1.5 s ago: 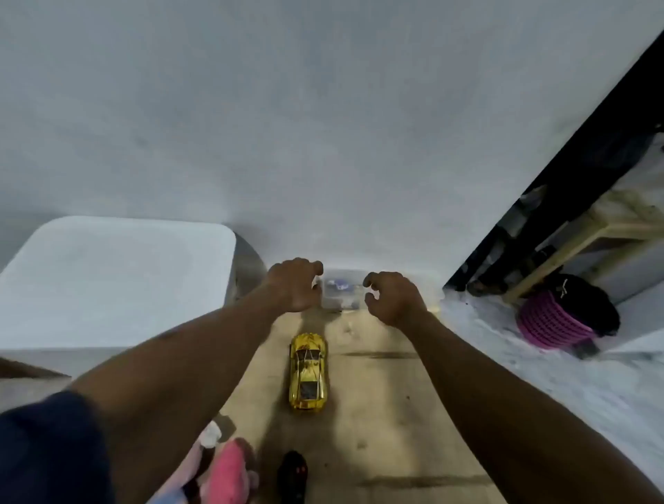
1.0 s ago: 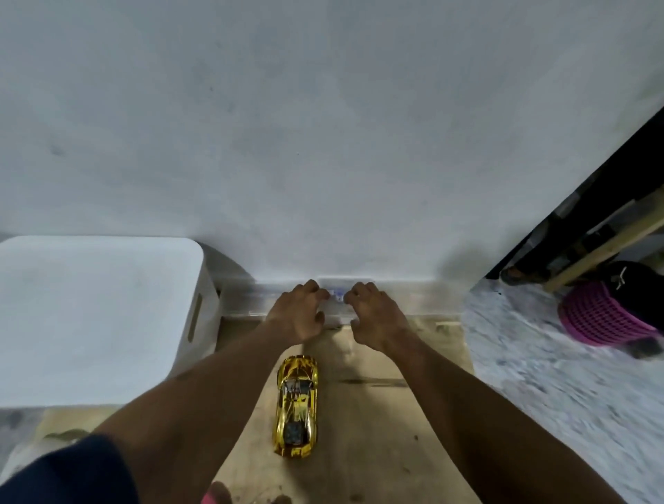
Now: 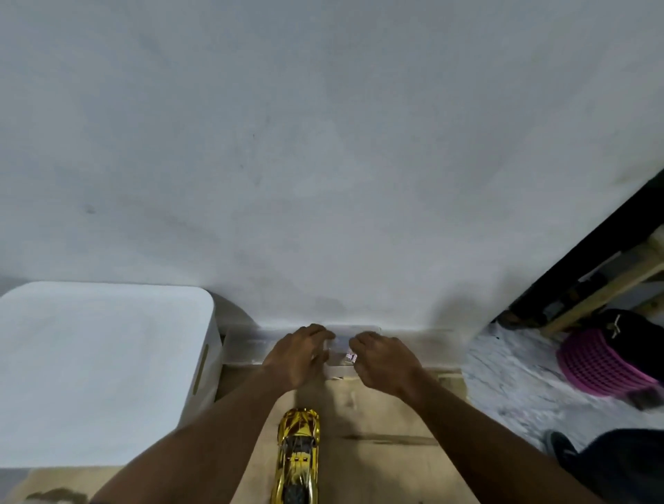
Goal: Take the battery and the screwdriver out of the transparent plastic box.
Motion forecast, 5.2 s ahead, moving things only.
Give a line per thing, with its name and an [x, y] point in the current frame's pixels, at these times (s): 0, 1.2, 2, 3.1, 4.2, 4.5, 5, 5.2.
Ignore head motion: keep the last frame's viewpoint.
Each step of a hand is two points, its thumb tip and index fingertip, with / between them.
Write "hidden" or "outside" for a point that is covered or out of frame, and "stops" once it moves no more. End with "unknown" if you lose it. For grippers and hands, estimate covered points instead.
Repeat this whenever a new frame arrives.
blue and white batteries: [351, 356] hidden [338, 365] [349, 376] [357, 362] [366, 378] [354, 427] [352, 421]
small transparent box lid: [351, 339] [359, 321] [355, 321] [358, 332] [348, 342] stops
left hand: [327, 352]/[333, 333] [331, 315]/[335, 314] [327, 314]/[332, 314] [327, 326]/[328, 323] [326, 363]/[330, 345] [322, 371]/[326, 346] [289, 380]/[294, 364] [284, 384]/[286, 370]
right hand: [363, 371]/[358, 355] [335, 358]/[339, 357] [327, 374]/[332, 362] [328, 386]/[346, 371] [348, 372]/[355, 355] [338, 389]/[363, 377] [338, 428]/[356, 411] [339, 427]/[352, 405]

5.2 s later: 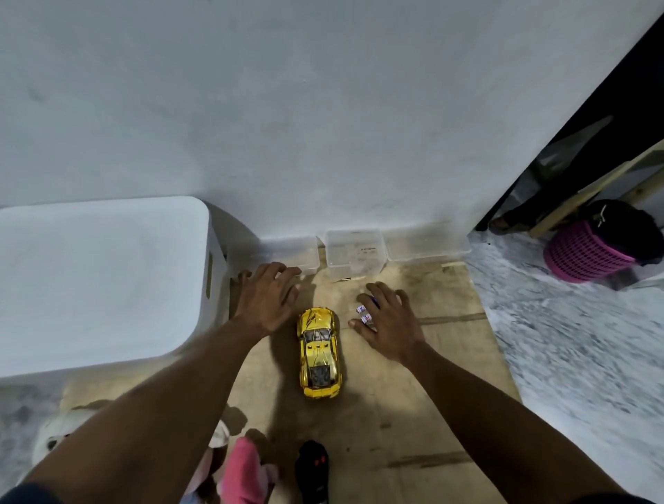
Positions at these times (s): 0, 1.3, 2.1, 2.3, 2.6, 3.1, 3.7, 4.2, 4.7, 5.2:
gold toy car: [319, 352] [319, 352] [319, 352] [319, 352] [319, 352] [319, 352] [319, 352] [319, 352] [324, 352] [305, 346]
clear-handled screwdriver: hidden hidden hidden hidden [273, 257] [269, 260] [290, 289] [353, 285] [353, 289] [348, 294]
blue and white batteries: [365, 313] hidden hidden hidden hidden hidden hidden [353, 295] stops
long transparent box lid: [276, 251] [273, 247] [280, 248] [280, 238] [279, 226] [277, 228] [285, 251] [276, 258] stops
left hand: [296, 284]/[296, 275] [271, 284]/[268, 245] [259, 262]/[267, 235] [259, 242]/[263, 225] [252, 230]/[260, 214] [256, 229]/[260, 214] [251, 260]/[263, 247] [311, 307]/[300, 307] [343, 360]/[329, 312] [325, 344]/[304, 312]
right hand: [353, 319]/[363, 301] [296, 274]/[286, 253] [308, 285]/[299, 245] [304, 267]/[310, 249] [294, 258]/[285, 255] [276, 255]/[277, 249] [303, 288]/[290, 281] [360, 292]/[359, 283] [359, 300]/[359, 288] [352, 304]/[354, 293]

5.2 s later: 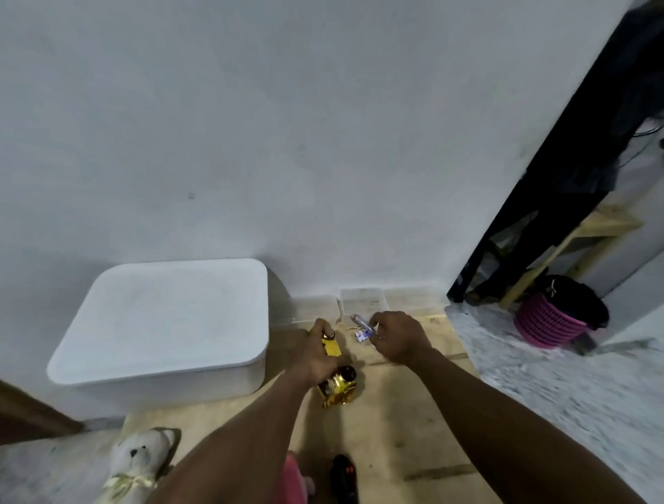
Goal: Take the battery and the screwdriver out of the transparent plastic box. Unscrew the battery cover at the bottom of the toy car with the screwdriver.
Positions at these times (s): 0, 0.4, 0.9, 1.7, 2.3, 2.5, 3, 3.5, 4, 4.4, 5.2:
gold toy car: [335, 369] [328, 362] [332, 348] [340, 336] [345, 331] [346, 331] [342, 329] [342, 329] [340, 323] [337, 320] [331, 315]
clear-handled screwdriver: [366, 326] [365, 322] [369, 289] [375, 276] [376, 269] [377, 267] [374, 270] [372, 268] [368, 267] [367, 267] [362, 266]
left hand: [352, 363]/[334, 341] [339, 343]/[338, 316] [330, 322]/[351, 311] [336, 320]/[343, 313] [354, 342]/[341, 309] [353, 345]/[343, 309] [347, 342]/[339, 309] [346, 341]/[339, 309] [344, 337]/[336, 304] [340, 336]/[333, 303] [335, 329]/[326, 298]
right hand: [370, 333]/[370, 327] [367, 330]/[365, 322] [365, 284]/[367, 279] [371, 272]/[375, 264] [377, 271]/[392, 232] [377, 270]/[392, 231] [375, 273]/[391, 237] [374, 272]/[389, 235] [371, 271]/[385, 235] [369, 274]/[383, 238] [364, 270]/[378, 239]

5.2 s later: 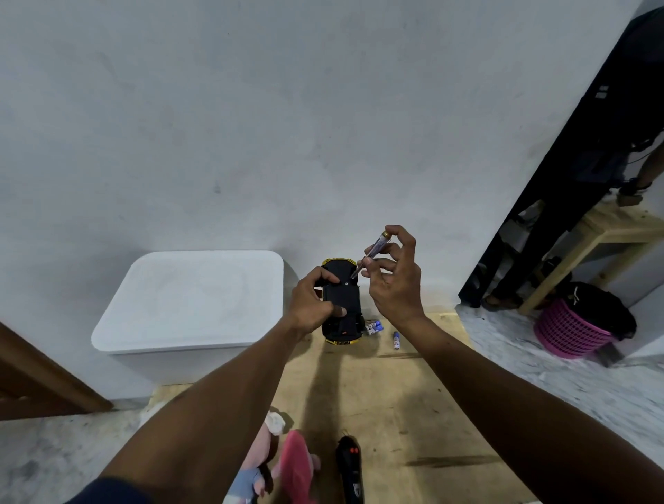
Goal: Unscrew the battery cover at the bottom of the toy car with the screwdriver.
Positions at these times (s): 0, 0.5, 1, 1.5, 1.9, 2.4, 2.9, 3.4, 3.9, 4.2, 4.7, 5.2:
clear-handled screwdriver: [370, 256] [368, 258] [366, 258] [365, 258] [364, 261] [360, 259] [358, 260] [354, 256] [353, 255] stops
left hand: [344, 315]/[337, 285] [345, 314]/[338, 285] [344, 316]/[337, 287] [343, 315]/[336, 285] [339, 315]/[331, 287] [334, 312]/[327, 285] [335, 315]/[328, 289] [333, 313]/[325, 287] stops
right hand: [372, 259]/[385, 230] [371, 263]/[382, 232] [368, 262]/[379, 232] [368, 263]/[376, 232] [366, 265]/[380, 236] [358, 262]/[378, 234] [361, 258]/[374, 234] [354, 253]/[366, 224] [353, 252]/[360, 225] [353, 253]/[357, 225] [352, 253]/[360, 220] [355, 254]/[365, 216]

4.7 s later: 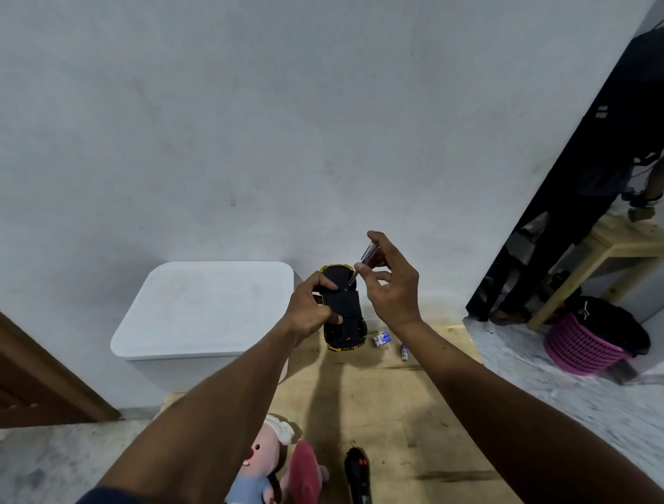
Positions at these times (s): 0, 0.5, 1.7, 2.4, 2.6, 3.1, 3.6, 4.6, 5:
right hand: [362, 264]/[370, 233] [365, 265]/[374, 229] [355, 261]/[357, 237] [359, 259]/[365, 230] [359, 260]/[364, 225] [356, 259]/[357, 232] [358, 259]/[360, 230] [361, 257]/[366, 218] [351, 258]/[353, 231]

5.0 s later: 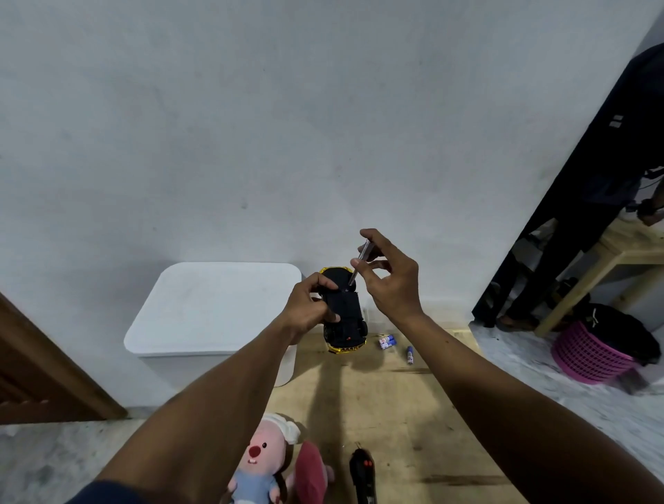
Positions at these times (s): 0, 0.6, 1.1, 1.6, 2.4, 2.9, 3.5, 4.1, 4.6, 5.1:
gold toy car: [342, 310] [340, 307] [343, 306] [340, 306] [342, 304] [343, 305] [341, 308] [339, 307] [351, 315] [359, 361]
clear-handled screwdriver: [360, 264] [362, 261] [361, 260] [358, 258] [356, 257] [359, 255] [358, 257] [355, 257] [405, 281] [411, 408]
left hand: [334, 321]/[336, 292] [332, 318]/[334, 290] [335, 318]/[336, 289] [332, 317]/[333, 289] [333, 314]/[335, 286] [336, 315]/[337, 287] [333, 317]/[336, 288] [332, 317]/[333, 289] [343, 323]/[344, 294] [351, 370]/[352, 337]
right hand: [359, 260]/[362, 234] [367, 260]/[368, 232] [363, 257]/[363, 229] [365, 257]/[361, 225] [355, 252]/[357, 223] [366, 255]/[361, 220] [359, 252]/[360, 223] [353, 256]/[357, 224] [411, 268]/[425, 248] [408, 409]/[402, 391]

